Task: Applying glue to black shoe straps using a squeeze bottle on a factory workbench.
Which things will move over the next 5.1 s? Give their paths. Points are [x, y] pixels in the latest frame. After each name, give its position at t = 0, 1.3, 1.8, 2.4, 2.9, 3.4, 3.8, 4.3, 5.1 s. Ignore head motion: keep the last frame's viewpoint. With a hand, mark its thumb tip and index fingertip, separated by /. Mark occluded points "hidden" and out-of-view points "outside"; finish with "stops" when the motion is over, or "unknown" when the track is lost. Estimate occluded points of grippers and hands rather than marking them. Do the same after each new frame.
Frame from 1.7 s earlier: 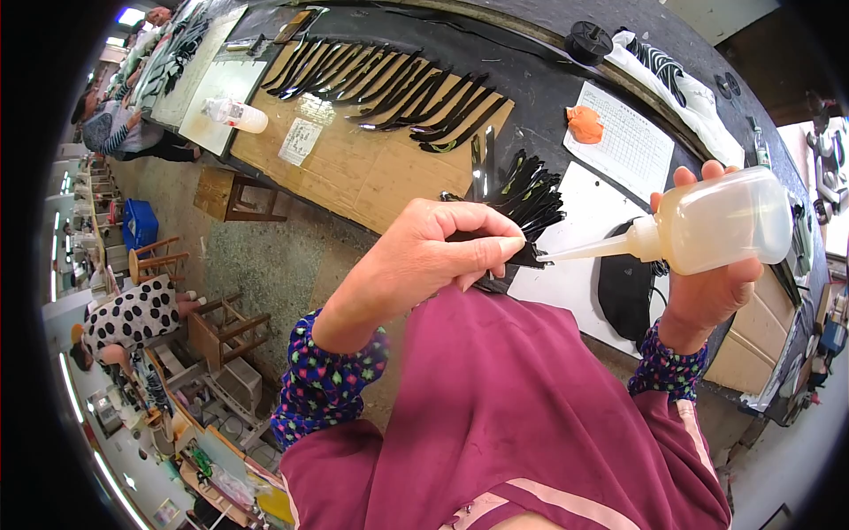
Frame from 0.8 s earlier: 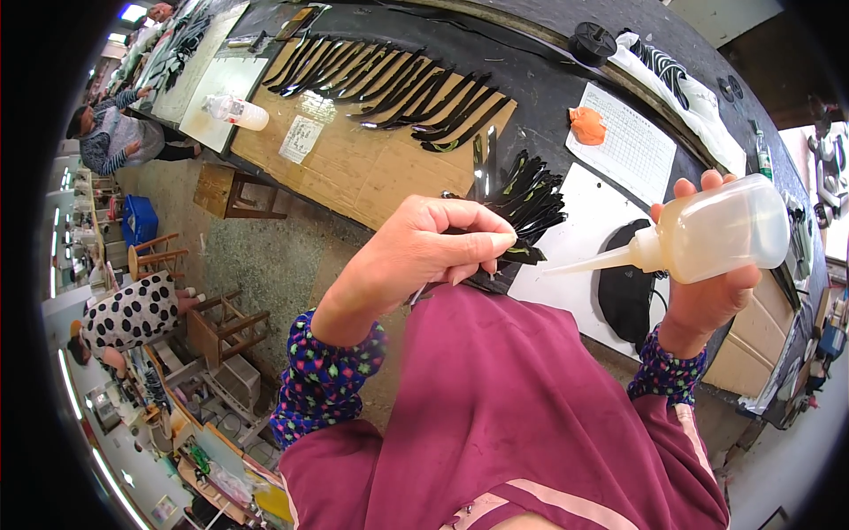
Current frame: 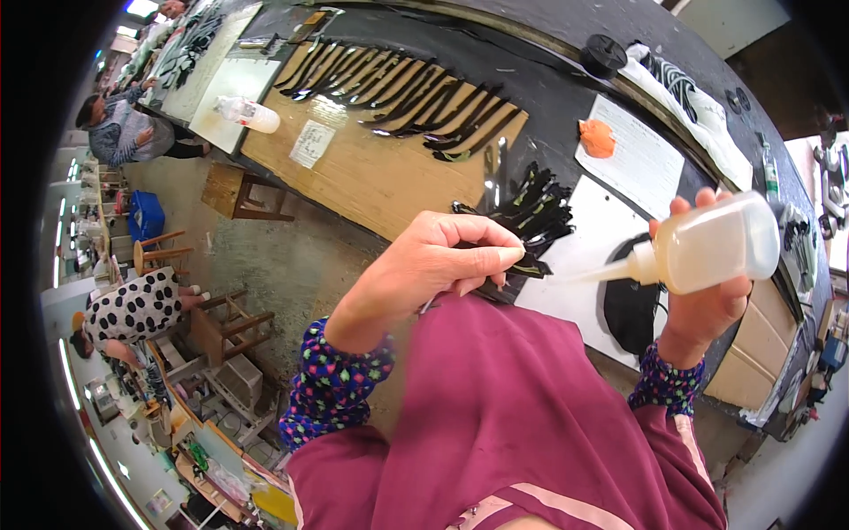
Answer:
translucent squeeze glue bottle: [706, 245] [556, 133] [610, 161] [719, 265] [719, 254] [717, 248] [715, 243] [715, 245] [738, 243]
glossy black shoe strap: [467, 248] [291, 73] [290, 65] stops
glossy black shoe strap: hidden hidden hidden hidden hidden hidden hidden [527, 205] [505, 241]
left hand: [506, 253]/[512, 252] [300, 49]/[296, 54] [356, 59]/[355, 54] [524, 232]/[520, 211] [528, 220]/[526, 213] [529, 223]/[530, 215] [531, 224]/[529, 211] [536, 222]/[541, 214] [517, 245]/[524, 228]
right hand: [748, 285]/[715, 190] [566, 121]/[582, 126] [629, 158]/[627, 150] [749, 286]/[732, 236] [750, 275]/[729, 223] unknown

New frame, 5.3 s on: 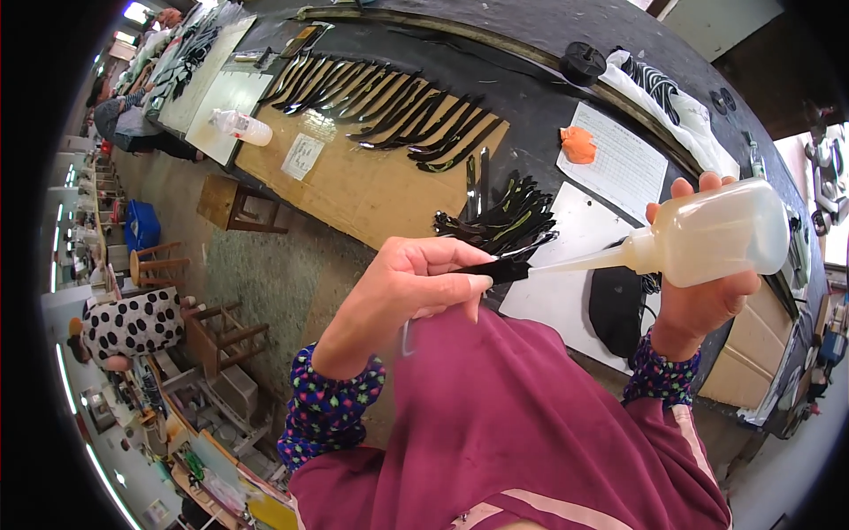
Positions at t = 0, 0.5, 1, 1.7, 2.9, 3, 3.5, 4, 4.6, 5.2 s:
translucent squeeze glue bottle: [710, 235] [697, 233] [693, 236] [693, 228] hidden hidden [688, 240] [679, 232] [634, 201] [589, 184]
glossy black shoe strap: [448, 274] [435, 276] [436, 275] [441, 282] [434, 277] [434, 277] [434, 272] [432, 286] [323, 243] [286, 155]
left hand: [480, 280]/[490, 264] [473, 288]/[483, 274] [477, 286]/[487, 274] [485, 295]/[496, 282] [474, 285]/[486, 275] [474, 283]/[486, 274] [468, 279]/[481, 268] [470, 292]/[481, 282] [329, 219]/[338, 217] [296, 135]/[293, 134]
right hand: [760, 282]/[720, 175] [735, 276]/[703, 165] stops

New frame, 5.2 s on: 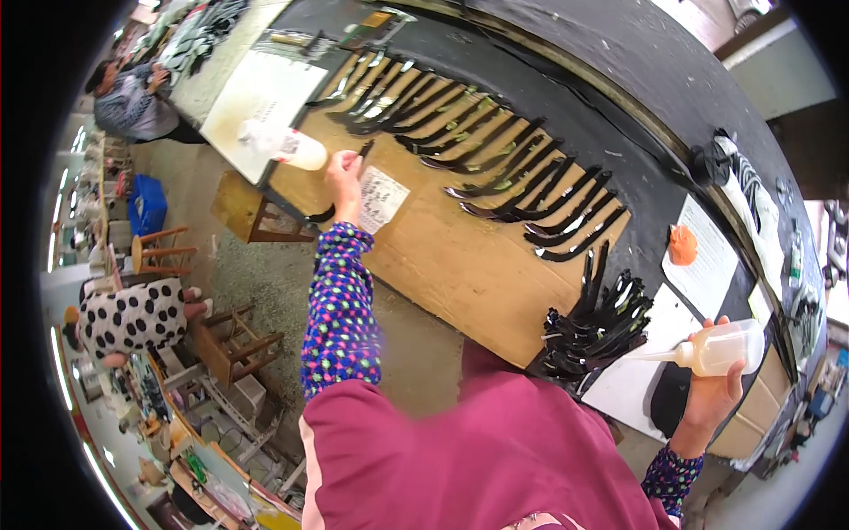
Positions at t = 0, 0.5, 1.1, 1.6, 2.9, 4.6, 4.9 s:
translucent squeeze glue bottle: [720, 350] [744, 374] [759, 392] [770, 396] [768, 429] stops
glossy black shoe strap: hidden hidden [615, 309] [652, 364] [624, 453] stops
left hand: [356, 160]/[351, 156] [515, 240]/[511, 229] [614, 326]/[616, 309] [655, 357]/[657, 338] [646, 459]/[649, 445] stops
right hand: [745, 361]/[733, 321] [765, 391]/[755, 348] [774, 410]/[770, 369] [785, 418]/[782, 366] [775, 465]/[788, 383] stops

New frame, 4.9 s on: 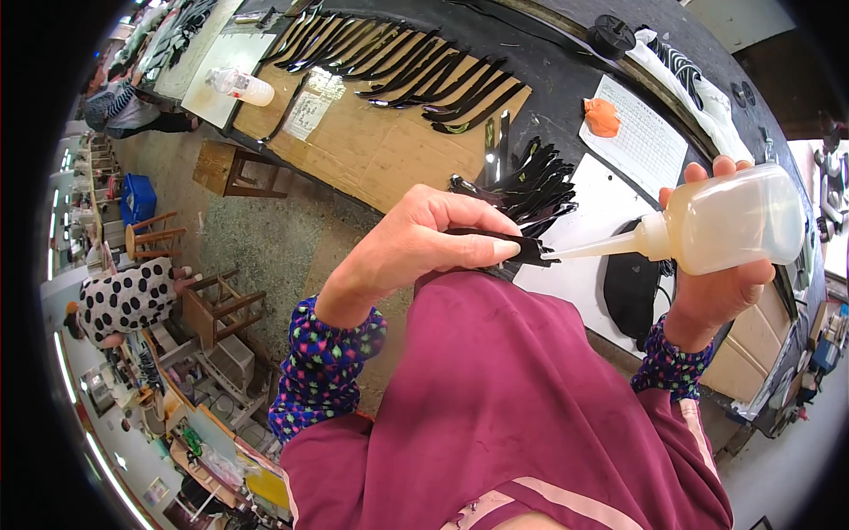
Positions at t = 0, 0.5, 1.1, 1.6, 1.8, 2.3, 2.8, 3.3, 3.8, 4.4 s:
translucent squeeze glue bottle: [724, 220] [723, 221] [727, 221] [662, 182] [652, 173] [647, 171] [714, 231] [726, 237] [727, 240] [728, 243]
glossy black shoe strap: [462, 233] [460, 226] [457, 222] [352, 196] [298, 158] [296, 113] stops
left hand: [505, 248]/[515, 239] [501, 241]/[512, 233] [495, 235]/[504, 230] [369, 166]/[376, 167] [311, 137]/[311, 144] [318, 90]/[306, 85] [547, 197]/[535, 184] [543, 194]/[539, 185] [533, 196]/[527, 186] [531, 193]/[524, 184]
right hand: [768, 268]/[733, 159] [765, 268]/[731, 160] [769, 271]/[734, 162] [694, 205]/[671, 144] [685, 175]/[663, 144] [674, 168]/[661, 152] [745, 247]/[726, 206] [756, 258]/[735, 211] unknown

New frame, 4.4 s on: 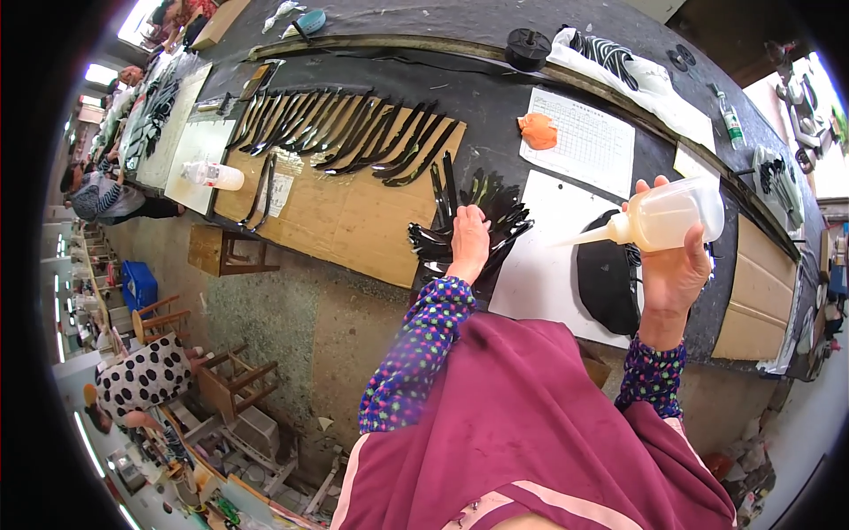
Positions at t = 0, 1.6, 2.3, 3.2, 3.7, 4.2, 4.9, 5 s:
translucent squeeze glue bottle: [669, 215] [644, 194] [670, 214] [670, 218] hidden hidden [666, 211] [666, 211]
glossy black shoe strap: [472, 212] [393, 190] [416, 272] [421, 269] hidden hidden [417, 265] [416, 265]
left hand: [487, 222]/[478, 215] [416, 168]/[413, 164] [455, 276]/[463, 264] [461, 275]/[471, 265] unknown
right hand: [703, 226]/[678, 180] [675, 197]/[642, 160] [718, 254]/[675, 149] [711, 255]/[672, 153] unknown

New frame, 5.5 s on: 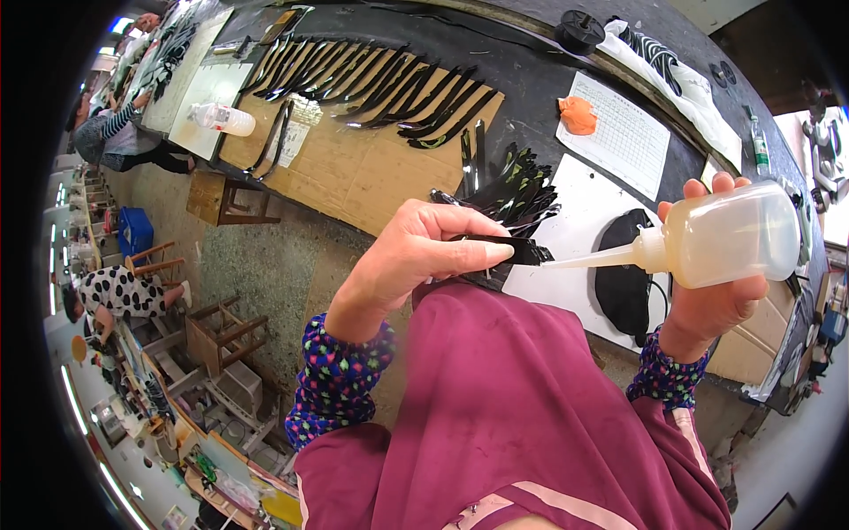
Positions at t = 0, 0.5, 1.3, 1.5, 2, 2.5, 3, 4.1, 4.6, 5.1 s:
translucent squeeze glue bottle: [723, 236] [727, 231] [696, 224] [670, 205] [632, 175] [678, 198] [713, 254] [731, 249] [720, 251] hidden
glossy black shoe strap: [459, 240] [453, 242] [431, 245] [333, 218] [295, 149] [291, 142] stops
glossy black shoe strap: hidden hidden hidden hidden hidden hidden hidden [480, 271] [486, 291] [483, 282]
left hand: [497, 252]/[508, 242] [489, 254]/[498, 241] [458, 249]/[470, 238] [354, 193]/[358, 199] [305, 122]/[301, 132] [385, 128]/[381, 125] [543, 229]/[531, 210] [526, 276]/[535, 270] [532, 302]/[536, 311] [529, 291]/[536, 302]
right hand: [763, 285]/[730, 173] [769, 286]/[732, 171] [737, 268]/[706, 167] [704, 227]/[681, 164] [655, 174]/[647, 149] [709, 209]/[691, 174] [738, 272]/[724, 229] [767, 298]/[744, 198] [754, 295]/[726, 188] unknown

